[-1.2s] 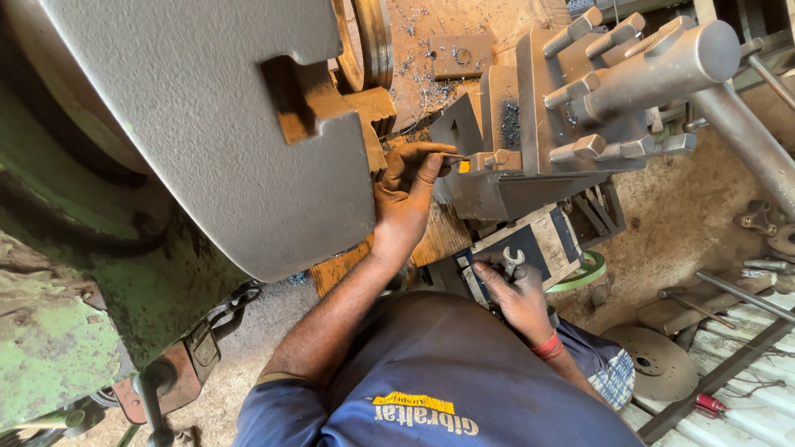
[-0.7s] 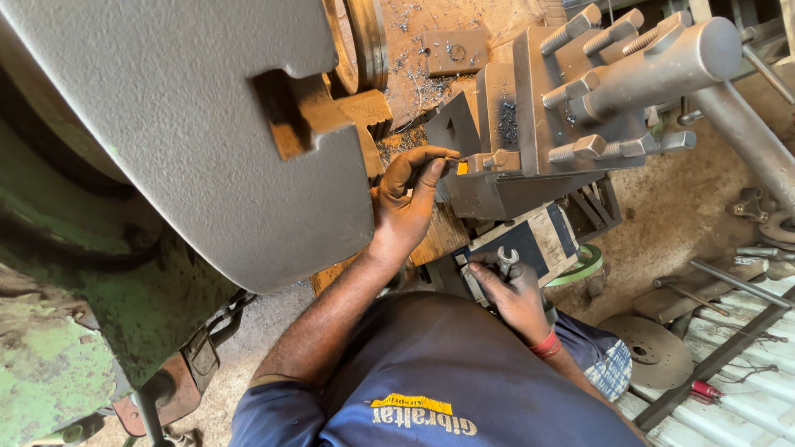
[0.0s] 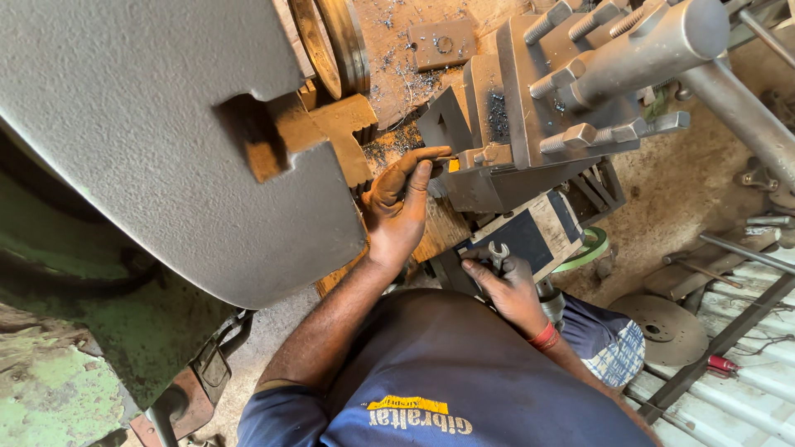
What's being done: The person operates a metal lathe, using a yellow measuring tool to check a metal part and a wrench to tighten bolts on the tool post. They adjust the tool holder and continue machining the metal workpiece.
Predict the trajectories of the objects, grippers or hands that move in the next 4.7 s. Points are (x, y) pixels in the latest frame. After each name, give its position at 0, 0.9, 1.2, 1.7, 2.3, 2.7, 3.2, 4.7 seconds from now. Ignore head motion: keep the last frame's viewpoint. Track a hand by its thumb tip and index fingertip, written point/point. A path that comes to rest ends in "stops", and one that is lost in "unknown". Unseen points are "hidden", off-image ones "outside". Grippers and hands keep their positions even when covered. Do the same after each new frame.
open-ended steel wrench: (498, 262) (491, 267) (540, 245) (562, 233) stops
small thin metal key: (443, 158) hidden hidden hidden hidden (637, 323) (647, 315) (687, 258)
left hand: (427, 164)/(441, 153) (415, 152)/(426, 150) (428, 185)/(431, 183) (481, 263)/(478, 256) (573, 316)/(570, 310) (626, 331)/(616, 325) (640, 318)/(633, 313) (694, 261)/(686, 263)
right hand: (468, 264)/(465, 261) (473, 267)/(474, 258) (527, 248)/(530, 245) (523, 265)/(524, 255) (601, 322)/(599, 312) (655, 334)/(651, 326) (658, 332)/(662, 322) (691, 270)/(683, 275)

